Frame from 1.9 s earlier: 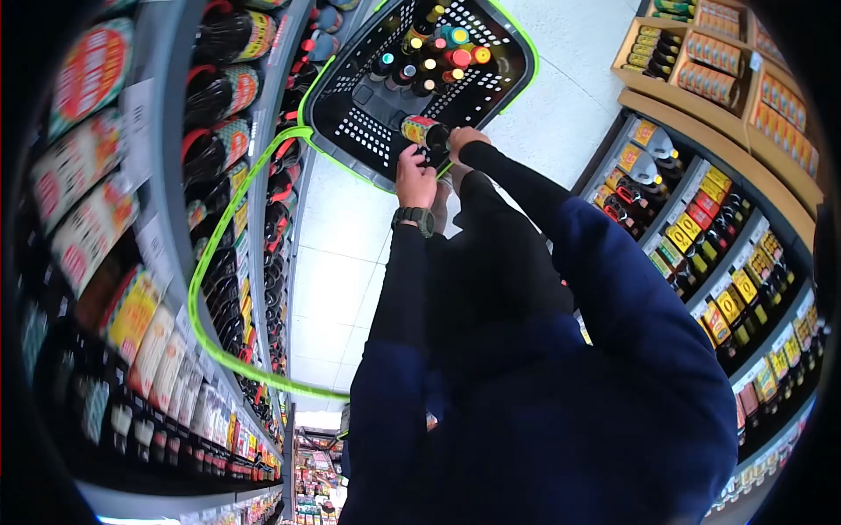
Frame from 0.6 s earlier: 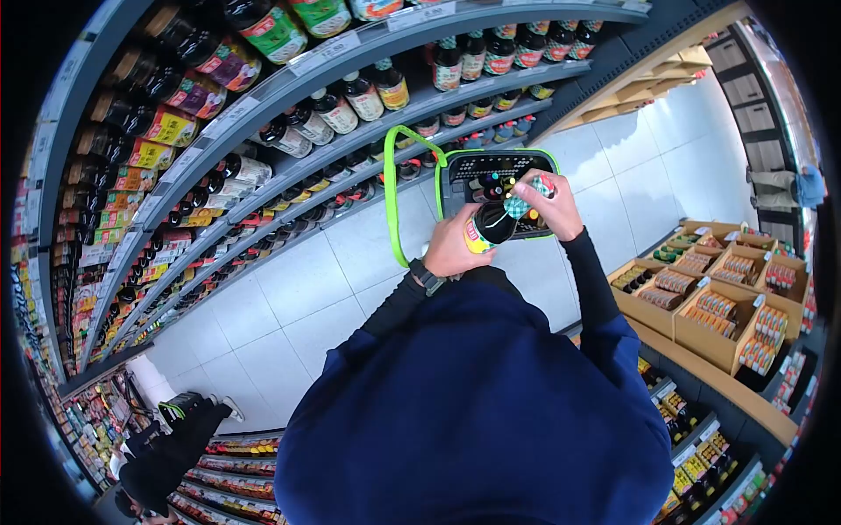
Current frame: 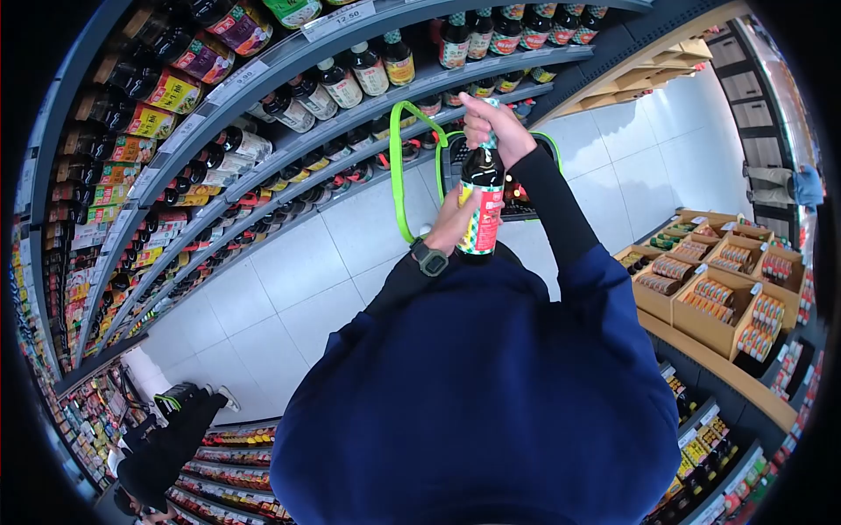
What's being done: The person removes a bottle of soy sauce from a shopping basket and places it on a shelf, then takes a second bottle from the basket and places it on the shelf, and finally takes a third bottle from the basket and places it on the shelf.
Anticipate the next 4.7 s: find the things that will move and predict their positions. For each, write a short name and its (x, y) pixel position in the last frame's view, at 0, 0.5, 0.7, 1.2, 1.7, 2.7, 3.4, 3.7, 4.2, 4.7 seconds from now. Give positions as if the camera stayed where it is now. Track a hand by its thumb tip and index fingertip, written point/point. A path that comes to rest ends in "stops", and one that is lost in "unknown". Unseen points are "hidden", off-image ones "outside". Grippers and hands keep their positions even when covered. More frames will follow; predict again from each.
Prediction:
soy sauce bottle with yellow and red label: (481, 194) (479, 184) (487, 170) (509, 149) (501, 145) (480, 116) (447, 94) (446, 77) (435, 62) (427, 55)
left hand: (479, 188)/(493, 194) (455, 166)/(497, 179) (463, 153)/(497, 161) (491, 145)/(509, 150) (522, 162)/(518, 154) (467, 148)/(490, 159) (420, 79)/(454, 80) (420, 63)/(455, 67) (413, 64)/(440, 56) (433, 76)/(453, 74)
right hand: (467, 96)/(483, 115) (461, 95)/(472, 103) (477, 81)/(501, 95) (530, 55)/(540, 67) (508, 54)/(514, 68) (468, 39)/(483, 48) (452, 138)/(464, 125) (451, 116)/(462, 106) (431, 58)/(441, 57) (418, 27)/(418, 18)

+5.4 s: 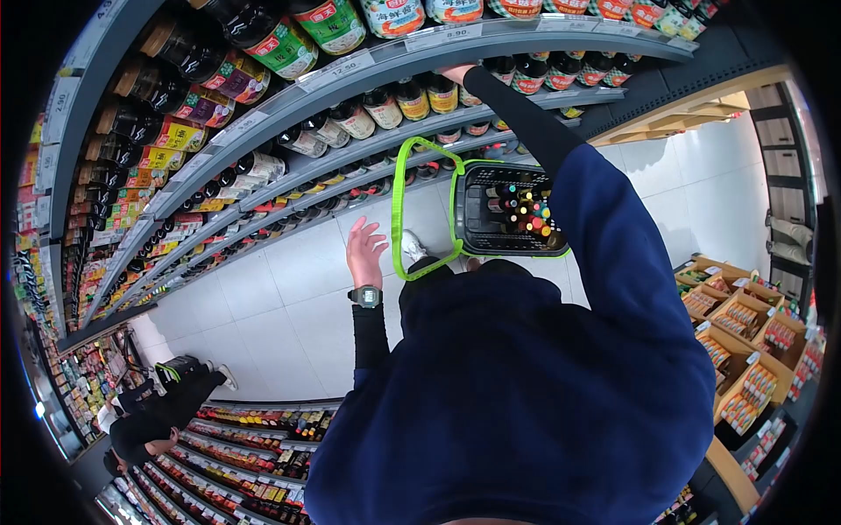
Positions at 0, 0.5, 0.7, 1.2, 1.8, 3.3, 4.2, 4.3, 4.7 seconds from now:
black shopping basket with green handle: (513, 210) (516, 208) (518, 208) (514, 210) (505, 219) (437, 255) (378, 268) (374, 268) (368, 268)
left hand: (361, 230)/(367, 218) (410, 222)/(410, 220) (442, 216)/(446, 219) (460, 213)/(458, 225) (414, 260)/(416, 264) (312, 297)/(316, 300) (284, 278)/(284, 275) (282, 278)/(283, 271) (279, 269)/(279, 260)
right hand: (420, 53)/(425, 45) (488, 145)/(488, 134) (477, 230)/(474, 224) (448, 262)/(439, 259) (406, 290)/(418, 299) (329, 332)/(340, 338) (276, 311)/(284, 317) (273, 311)/(282, 315) (264, 304)/(273, 312)

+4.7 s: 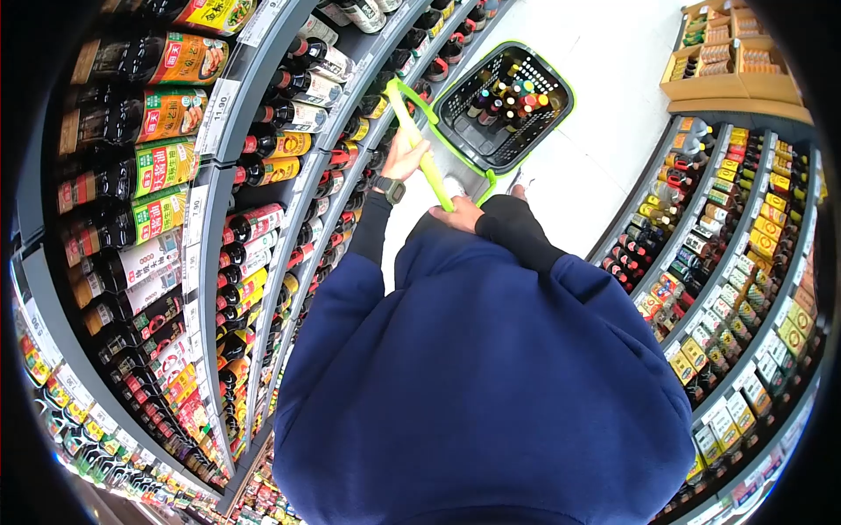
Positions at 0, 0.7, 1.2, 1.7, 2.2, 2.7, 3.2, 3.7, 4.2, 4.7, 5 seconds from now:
black shopping basket with green handle: (502, 108) (500, 107) (502, 106) (498, 105) (494, 98) (517, 79) (528, 72) (496, 109) (488, 120) stops
left hand: (427, 144)/(419, 136) (402, 139)/(396, 136) (375, 147)/(375, 150) (365, 156)/(364, 155) (351, 158)/(352, 162) (400, 138)/(385, 136) (533, 105)/(528, 100) (487, 140)/(485, 138) (495, 145)/(492, 142) (488, 148)/(487, 145) (489, 149)/(488, 146)
right hand: (432, 212)/(445, 221) (420, 211)/(432, 208) (427, 216)/(434, 211) (426, 236)/(428, 230) (427, 224)/(431, 221) (444, 201)/(443, 211) (495, 155)/(493, 164) (525, 134)/(526, 135) (505, 121)/(512, 113) (504, 123)/(506, 116) (512, 129)/(507, 119)

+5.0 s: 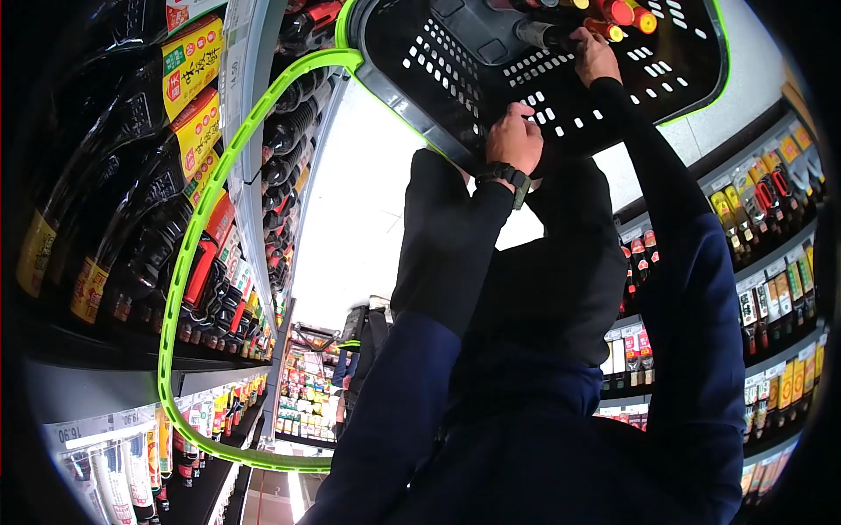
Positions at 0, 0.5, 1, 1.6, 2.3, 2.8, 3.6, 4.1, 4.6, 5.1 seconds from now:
black shopping basket with green handle: (532, 66) (533, 63) (531, 65) (530, 44) (570, 35) stops
dark bottle with white and purple label: (544, 35) (541, 34) (541, 34) (547, 41) (673, 358) outside outside outside outside outside
left hand: (530, 126)/(527, 114) (528, 121)/(526, 110) (526, 122)/(521, 110) (514, 110)/(511, 96) (552, 419)/(524, 383) outside outside outside outside outside
right hand: (582, 57)/(575, 33) (561, 34)/(572, 12) (566, 17)/outside (567, 53)/(567, 53) (734, 356)/(752, 336) outside unknown

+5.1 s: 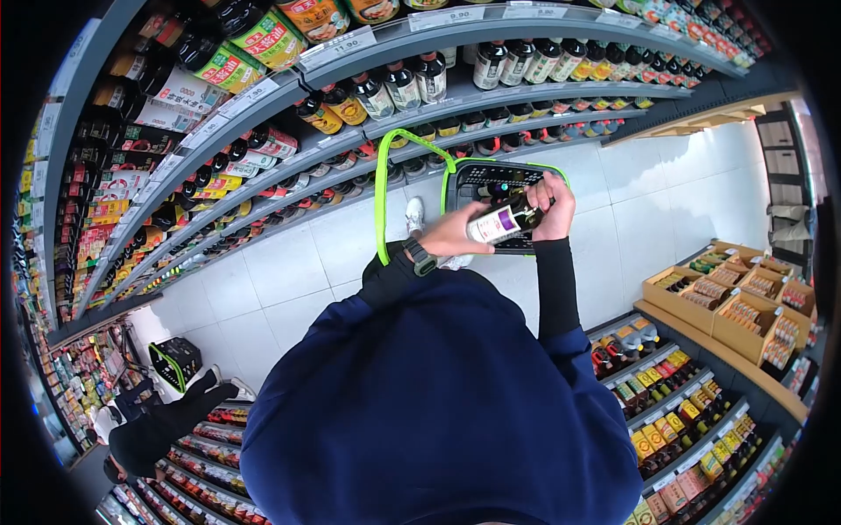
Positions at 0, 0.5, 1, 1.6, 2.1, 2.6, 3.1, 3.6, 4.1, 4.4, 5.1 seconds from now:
dark bottle with white and purple label: (503, 220) (482, 138) (480, 115) (488, 105) (487, 86) (474, 83) (489, 75) (461, 71) stops
left hand: (489, 249)/(483, 208) (459, 117)/(485, 126) (462, 78)/(483, 87) (459, 72)/(478, 79) (455, 65)/(472, 62) (454, 103)/(470, 107) (454, 107)/(461, 105) (459, 86)/(458, 79) (375, 189)/(360, 176) (390, 205)/(395, 203) (416, 215)/(422, 218)
right hand: (550, 173)/(554, 195) (464, 134)/(468, 145) (470, 142)/(481, 132) (476, 115)/(490, 103) (469, 61)/(475, 62) (466, 50)/(471, 40) (457, 51)/(465, 35) (454, 50)/(469, 27) (490, 170)/(489, 170) (430, 244)/(428, 241) (403, 264)/(412, 266)

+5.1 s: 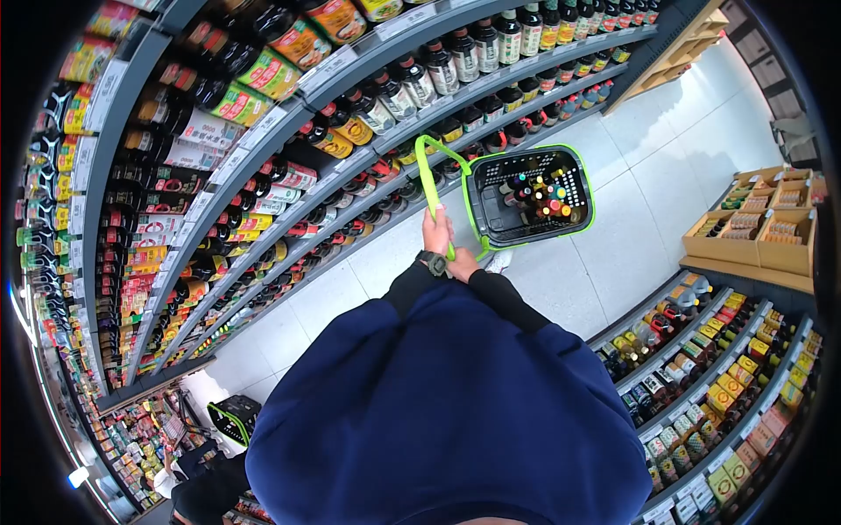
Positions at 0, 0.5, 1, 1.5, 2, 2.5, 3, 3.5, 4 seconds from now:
black shopping basket with green handle: (528, 197) (523, 202) (516, 216) (503, 233) (483, 242) (457, 245) (435, 249) stops
left hand: (437, 206)/(444, 208) (411, 250)/(408, 243) (405, 284)/(403, 272) (389, 313)/(388, 307) (360, 305)/(357, 298) (327, 290)/(325, 280) (301, 281)/(302, 276) (295, 274)/(298, 264) (300, 280)/(297, 263)
right hand: (438, 258)/(448, 260) (415, 287)/(430, 294) (418, 329)/(431, 332) (412, 351)/(421, 353) (372, 350)/(385, 354) (328, 333)/(343, 339) (304, 327)/(317, 329) (301, 321)/(313, 322) (322, 316)/(332, 316)

